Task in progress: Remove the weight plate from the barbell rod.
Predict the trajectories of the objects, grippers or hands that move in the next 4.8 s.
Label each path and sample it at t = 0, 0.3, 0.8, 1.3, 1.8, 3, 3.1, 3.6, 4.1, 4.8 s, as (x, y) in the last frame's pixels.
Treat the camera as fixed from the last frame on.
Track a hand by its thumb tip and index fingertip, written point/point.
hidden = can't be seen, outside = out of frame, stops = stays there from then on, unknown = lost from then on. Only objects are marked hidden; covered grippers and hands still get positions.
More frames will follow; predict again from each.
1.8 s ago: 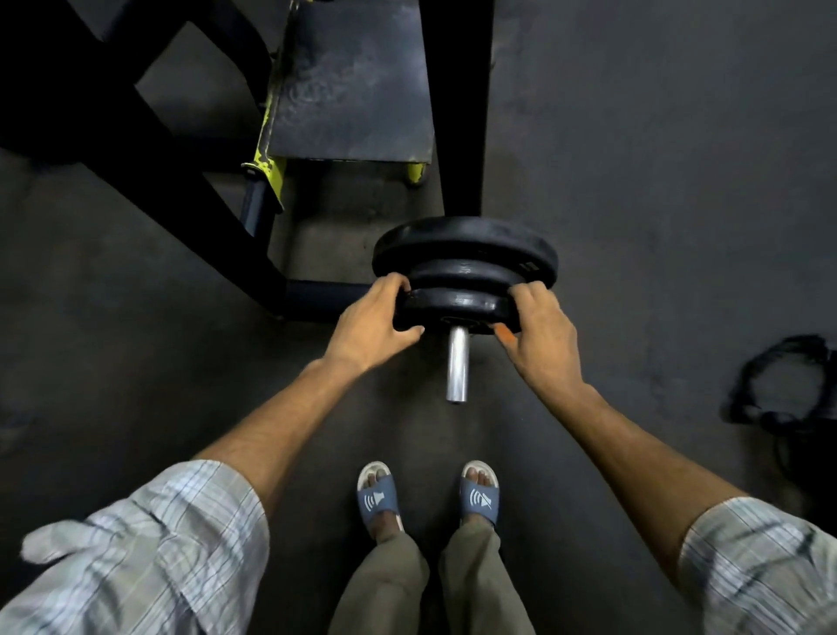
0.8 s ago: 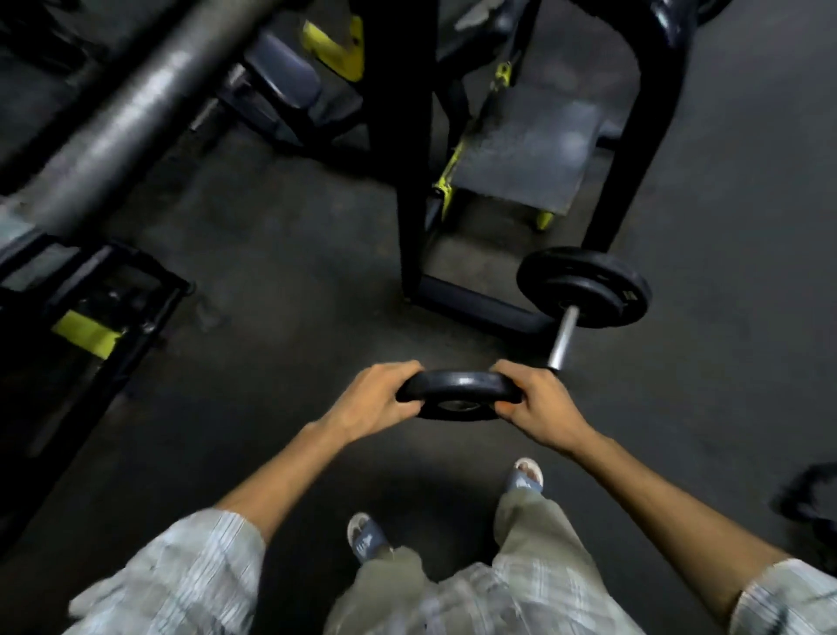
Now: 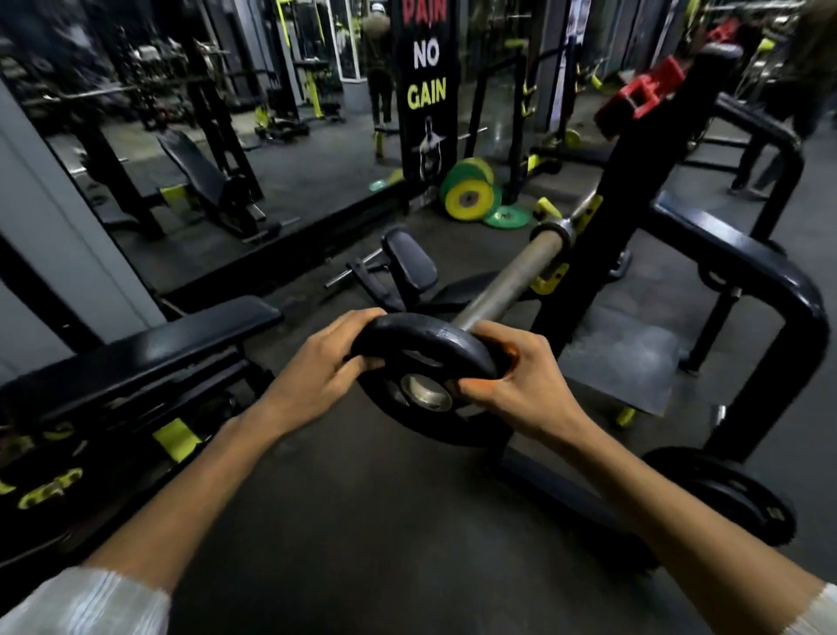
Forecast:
small black weight plate: (429, 380) (438, 353) (456, 323) (528, 245) (544, 228) (548, 240) stops
small black weight plate: (722, 501) (722, 501) (722, 501) (722, 501) (722, 501) (722, 501) (722, 501) (722, 501) (717, 495) (706, 530)
left hand: (364, 359)/(380, 314) (377, 336)/(398, 296) (413, 308)/(432, 263) (488, 242)/(502, 206) (513, 227)/(518, 193) (766, 543)/(768, 474) (778, 573)/(773, 504) (739, 531)/(722, 493) (711, 501)/(686, 467) (685, 528)/(681, 504)
right hand: (463, 386)/(454, 350) (466, 359)/(458, 321) (489, 332)/(513, 286) (550, 244)/(572, 211) (567, 232)/(588, 195) (829, 601)/outside outside (820, 576)/(830, 555) (766, 530)/(768, 502) (747, 553)/(753, 537)

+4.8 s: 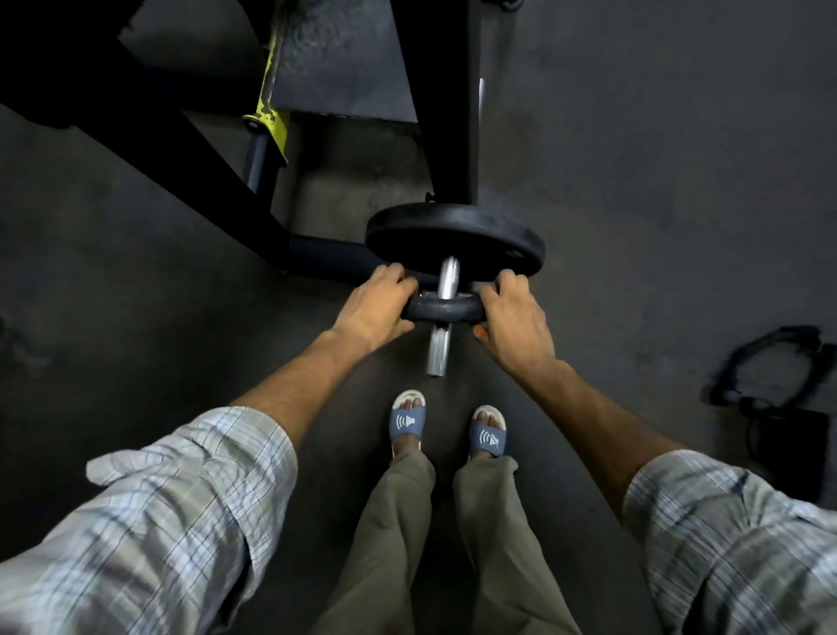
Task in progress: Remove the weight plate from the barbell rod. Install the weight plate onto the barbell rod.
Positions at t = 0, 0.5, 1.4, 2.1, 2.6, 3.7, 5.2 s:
small black weight plate: (445, 308) (409, 450) hidden hidden hidden hidden hidden
left hand: (409, 328)/(407, 293) (367, 484)/(367, 454) unknown
right hand: (480, 328)/(488, 302) (439, 469)/(433, 440) unknown

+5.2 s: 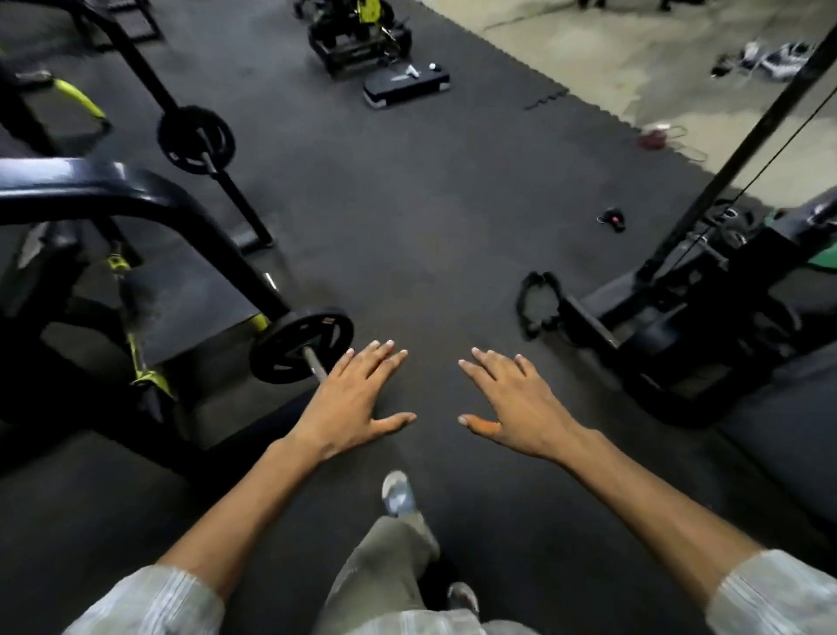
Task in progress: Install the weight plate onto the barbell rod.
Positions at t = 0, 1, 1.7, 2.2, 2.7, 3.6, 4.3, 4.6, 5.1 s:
left hand: (413, 414)/(402, 349) (400, 112)/(385, 98) (326, 38)/(310, 33) (257, 20)/(240, 20) (188, 28)/(169, 37) (168, 55)/(178, 73) (187, 104)/(202, 111) (197, 113)/(203, 116) (196, 107)/(201, 111)
right hand: (461, 418)/(465, 360) (423, 110)/(420, 92) (337, 35)/(330, 29) (263, 15)/(251, 14) (183, 16)/(166, 20) (156, 53)/(152, 69) (172, 113)/(169, 120) (175, 125)/(174, 126) (169, 108)/(174, 115)

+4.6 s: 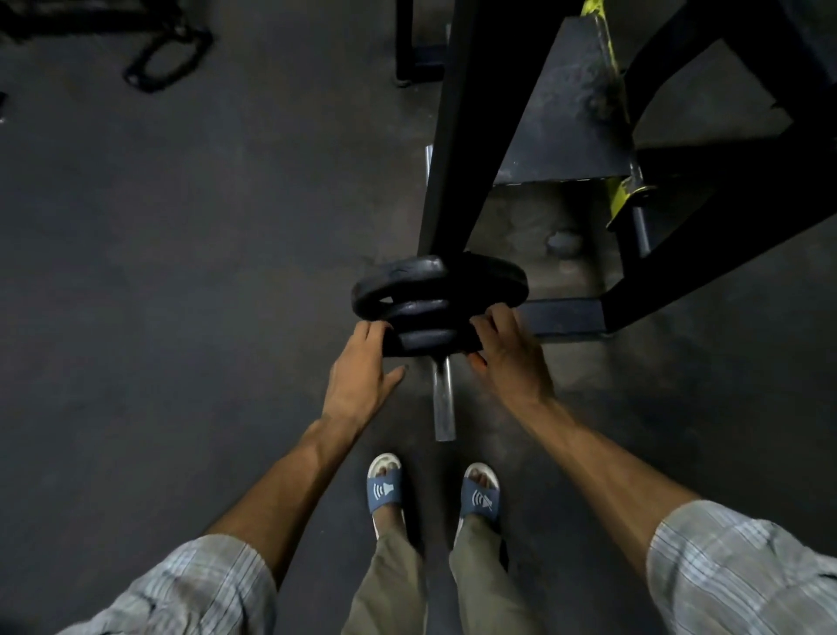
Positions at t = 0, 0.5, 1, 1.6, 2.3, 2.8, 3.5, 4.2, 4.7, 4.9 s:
small black weight plate: (429, 343) (440, 423) outside hidden hidden hidden hidden hidden hidden hidden
left hand: (405, 371)/(391, 333) (403, 447)/(395, 412) outside unknown
right hand: (476, 362)/(477, 327) (478, 441)/(472, 409) outside unknown

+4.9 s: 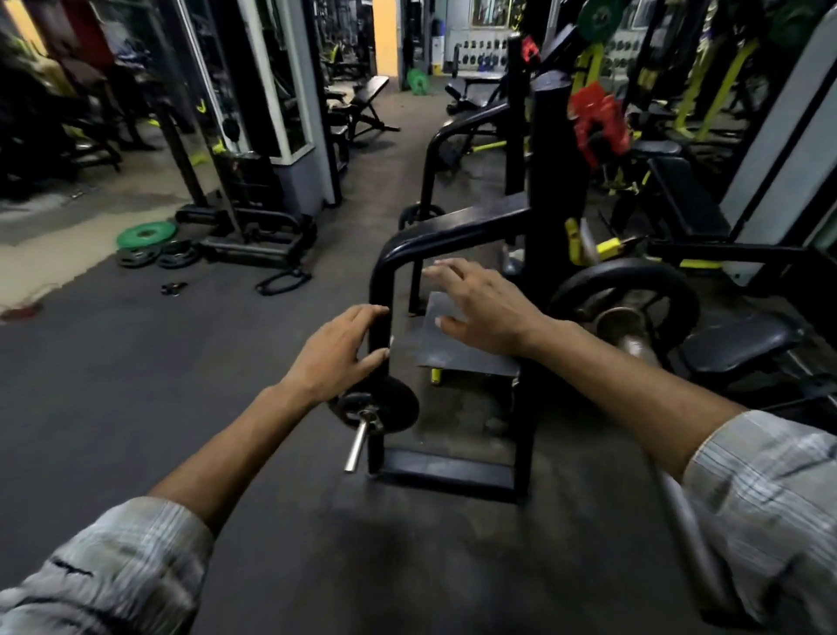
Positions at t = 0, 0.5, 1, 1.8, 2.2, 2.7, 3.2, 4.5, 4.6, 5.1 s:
small black weight plate: (369, 411) (369, 411) (369, 411) (355, 427) (346, 461) (330, 526) (371, 627) outside (746, 632) (714, 568)
left hand: (387, 350)/(384, 307) (312, 427)/(317, 396) (323, 423)/(323, 405) (332, 429)/(330, 417) (323, 465)/(324, 453) (295, 525)/(304, 511) (307, 618)/(330, 567) outside/(737, 593) outside/(698, 552) (651, 580)/(669, 489)
right hand: (438, 320)/(428, 268) (362, 406)/(365, 375) (368, 420)/(378, 398) (367, 434)/(375, 415) (358, 457)/(365, 447) (347, 534)/(353, 519) outside/(404, 621) outside outside/(833, 625) (767, 574)/(813, 491)

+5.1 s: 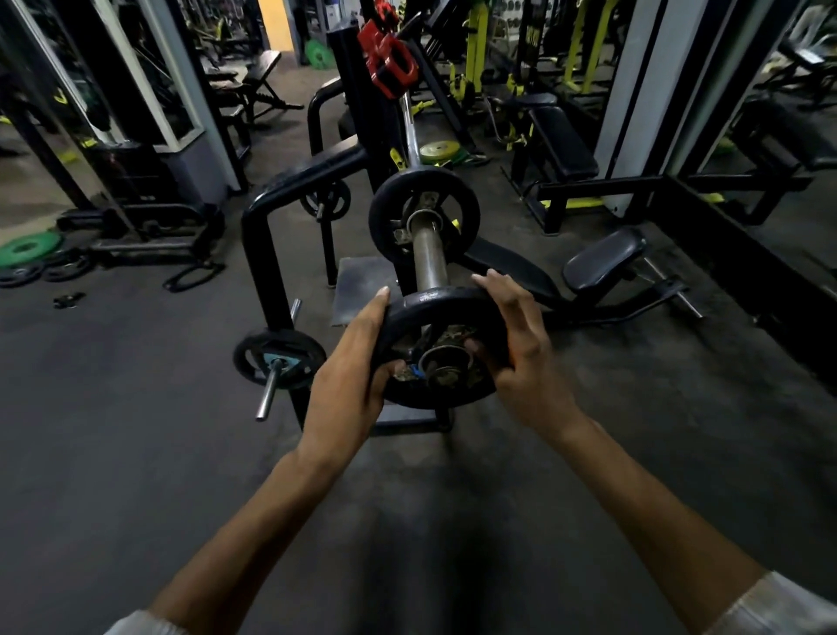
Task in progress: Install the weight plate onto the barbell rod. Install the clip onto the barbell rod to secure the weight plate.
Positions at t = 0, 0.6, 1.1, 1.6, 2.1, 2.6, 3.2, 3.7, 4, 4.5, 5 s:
small black weight plate: (442, 350) (426, 241) (423, 223) stops
red barbell clip: (390, 62) (390, 62) (390, 62) (390, 62) (384, 56) (380, 50) (403, 54) (406, 201) (410, 308) (448, 401) (446, 394)
left hand: (394, 362)/(381, 290) (377, 245)/(374, 194) (378, 228)/(377, 177) (388, 188)/(370, 144) (365, 97)/(348, 69) (379, 87)/(361, 19) (396, 55)/outside (371, 200)/(404, 132) (364, 316)/(387, 259) (397, 434)/(415, 368) (411, 419)/(421, 349)
right hand: (475, 345)/(478, 277) (447, 238)/(457, 182) (446, 221)/(453, 171) (425, 171)/(444, 125) (379, 63)/(397, 29) (377, 68)/(389, 42) (399, 54)/(412, 9) (421, 189)/(411, 121) (429, 302)/(423, 227) (467, 426)/(455, 357) (471, 417)/(459, 349)

